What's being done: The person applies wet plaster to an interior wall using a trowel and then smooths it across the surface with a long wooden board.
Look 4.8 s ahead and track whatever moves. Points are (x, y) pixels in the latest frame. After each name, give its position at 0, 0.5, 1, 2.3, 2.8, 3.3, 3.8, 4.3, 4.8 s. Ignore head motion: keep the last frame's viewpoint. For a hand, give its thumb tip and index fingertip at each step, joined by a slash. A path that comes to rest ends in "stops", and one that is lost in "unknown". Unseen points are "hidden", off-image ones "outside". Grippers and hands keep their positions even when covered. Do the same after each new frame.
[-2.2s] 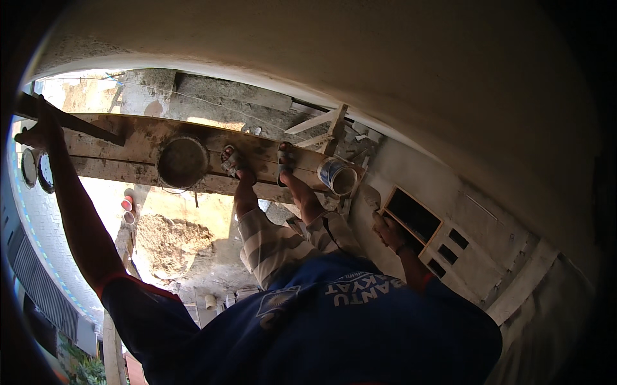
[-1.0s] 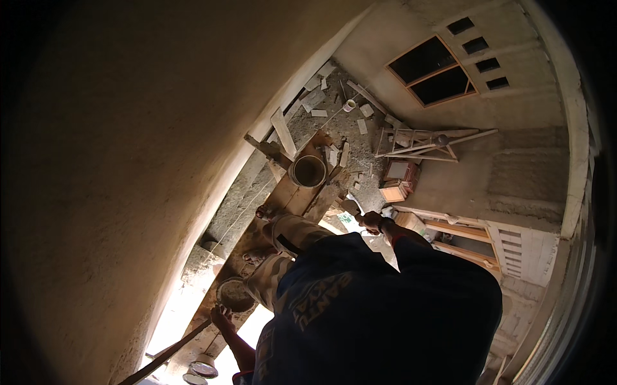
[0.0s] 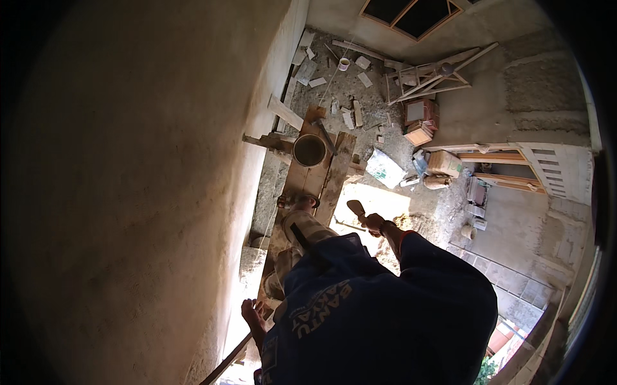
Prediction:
steel trowel with wooden handle: (361, 214) (353, 212) (361, 191) hidden hidden (262, 162) (240, 214) (248, 238) (261, 211)
left hand: (248, 300)/(248, 299) (259, 306)/(259, 303) (260, 292)/(260, 291) (289, 280)/(286, 284) (345, 262)/(348, 265) (376, 223)/(381, 221) (377, 201)/(381, 197) (371, 203)/(375, 198) (313, 251)/(317, 250)
right hand: (361, 222)/(365, 228) (355, 217)/(358, 228) (362, 196)/(365, 208) (350, 156)/(358, 155) (320, 122)/(322, 117) (266, 151)/(267, 145) (242, 211)/(239, 207) (245, 232)/(241, 227) (266, 207)/(262, 199)

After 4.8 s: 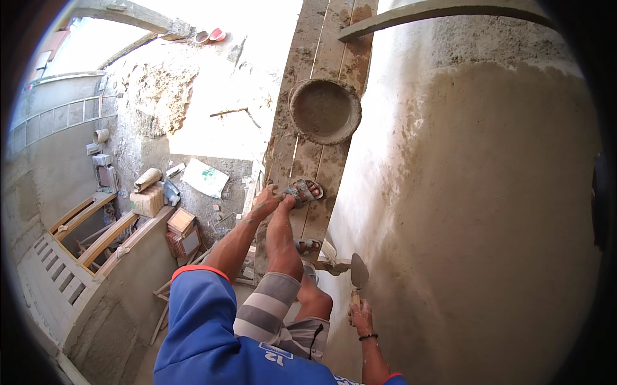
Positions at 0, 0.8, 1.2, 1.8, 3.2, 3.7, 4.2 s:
steel trowel with wooden handle: (358, 283) (362, 126) (355, 125) (340, 125) (360, 296) (367, 364) outside
mortar-coated bucket with wire handle: (325, 112) (325, 112) (325, 112) (323, 115) (373, 275) (391, 349) outside
left hand: (282, 195)/(274, 186) (310, 125)/(311, 127) (302, 135)/(288, 132) (304, 131)/(305, 128) (318, 262)/(333, 250) (363, 334)/(371, 322) outside/(398, 381)
right hand: (353, 304)/(355, 302) (353, 146)/(362, 138) (354, 155)/(359, 144) (356, 146)/(356, 141) (343, 301)/(347, 299) (347, 375)/(358, 369) outside

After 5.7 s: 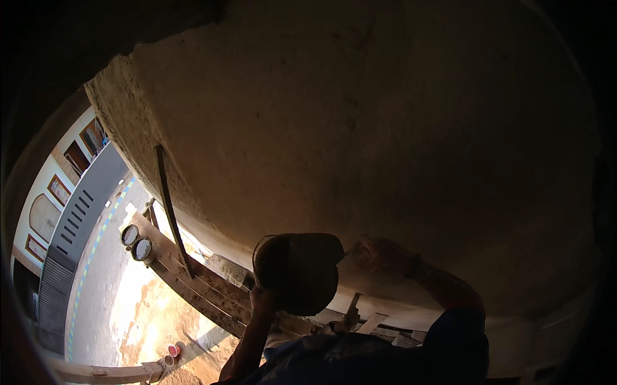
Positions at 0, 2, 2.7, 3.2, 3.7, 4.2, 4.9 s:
steel trowel with wooden handle: (333, 251) (333, 247) (476, 30) (360, 254) (344, 283) (334, 270) (384, 149)
mortar-coated bucket with wire handle: (294, 275) (302, 279) (295, 286) (312, 278) (319, 279) (311, 278) (289, 294)
left hand: (274, 289)/(273, 284) (276, 294)/(276, 291) (270, 304)/(270, 301) (289, 293)/(287, 287) (297, 298)/(296, 289) (289, 293)/(287, 288) (273, 313)/(270, 312)
right hand: (356, 263)/(358, 250) (365, 254)/(358, 235) (473, 61)/(473, 42) (384, 259)/(374, 250) (363, 293)/(357, 290) (359, 278)/(356, 267) (409, 175)/(411, 158)

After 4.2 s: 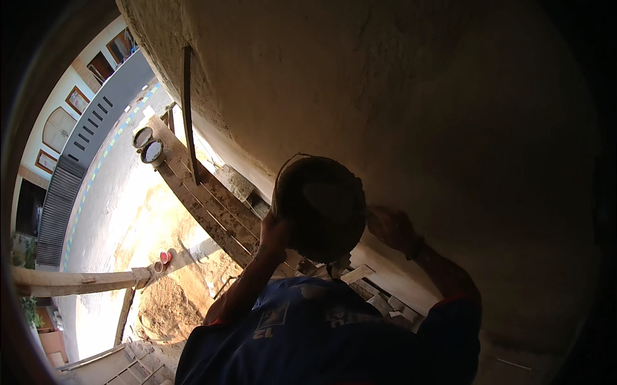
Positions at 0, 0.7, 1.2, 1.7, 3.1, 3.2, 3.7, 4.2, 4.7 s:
steel trowel with wooden handle: (345, 206) (443, 95) (347, 199) (331, 210) outside (406, 24) (329, 187) (314, 200) (314, 163)
mortar-coated bucket with wire handle: (319, 208) (289, 218) (293, 213) (285, 204) (252, 199) (248, 201) (258, 188) (252, 183) (262, 189)
left hand: (291, 218)/(290, 212) (268, 236)/(265, 235) (280, 224)/(278, 215) (273, 218)/(272, 204) (250, 230)/(246, 218) (247, 225)/(244, 214) (256, 214)/(255, 200) (252, 212)/(249, 199) (249, 213)/(247, 203)
right hand: (370, 224)/(370, 210) (461, 132)/(467, 114) (365, 210)/(364, 196) (335, 220)/(334, 215) (443, 9)/(451, 6) (420, 42)/(429, 35) (342, 187)/(336, 180) (331, 209)/(325, 196) (342, 171)/(339, 147)

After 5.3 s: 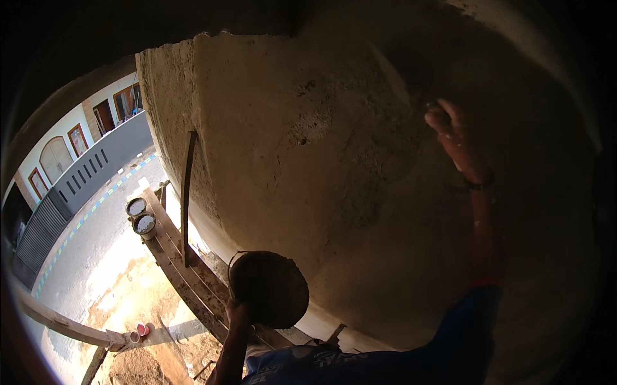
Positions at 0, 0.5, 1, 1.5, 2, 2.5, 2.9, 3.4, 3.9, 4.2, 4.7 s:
steel trowel with wooden handle: (408, 93) (332, 268) (268, 269) (229, 275) (219, 283) (220, 294) stops
mortar-coated bucket with wire handle: (269, 289) (285, 286) (265, 272) (223, 277) (215, 288) (217, 300) stops
long wooden screed board: (185, 196) (185, 196) (185, 196) (185, 196) (185, 196) (185, 196) (192, 197) (193, 193) (273, 296) (297, 297) (338, 281)
left hand: (245, 304)/(243, 299) (263, 299)/(261, 292) (244, 294)/(245, 288) (226, 299)/(224, 298) (220, 305)/(217, 306) (222, 316)/(219, 318) (230, 344)/(226, 349) (193, 278)/(202, 276) (201, 284)/(211, 277) (246, 272)/(258, 273) (309, 257)/(319, 256)
right hand: (432, 119)/(437, 109) (359, 272)/(354, 256) (284, 275)/(277, 264) (331, 345)/(338, 346) (290, 306)/(290, 306) (200, 202)/(185, 202) (192, 181)/(185, 181) (186, 206)/(183, 203) (276, 287)/(279, 282) (341, 313)/(344, 296) (398, 327)/(402, 312)

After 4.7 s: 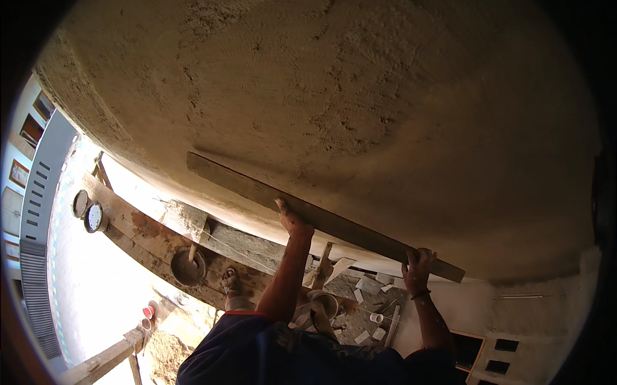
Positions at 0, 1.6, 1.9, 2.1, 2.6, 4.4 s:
long wooden screed board: (321, 219) (317, 228) (275, 220) (242, 198) (226, 165) (249, 95)
left hand: (277, 200)/(289, 192) (242, 205)/(251, 200) (200, 189)/(192, 184) (157, 158)/(162, 154) (143, 129)/(138, 122) (112, 78)/(122, 76)
right hand: (405, 265)/(409, 249) (396, 254)/(408, 242) (382, 252)/(372, 245) (325, 227)/(324, 224) (277, 183)/(279, 187) (325, 88)/(349, 107)

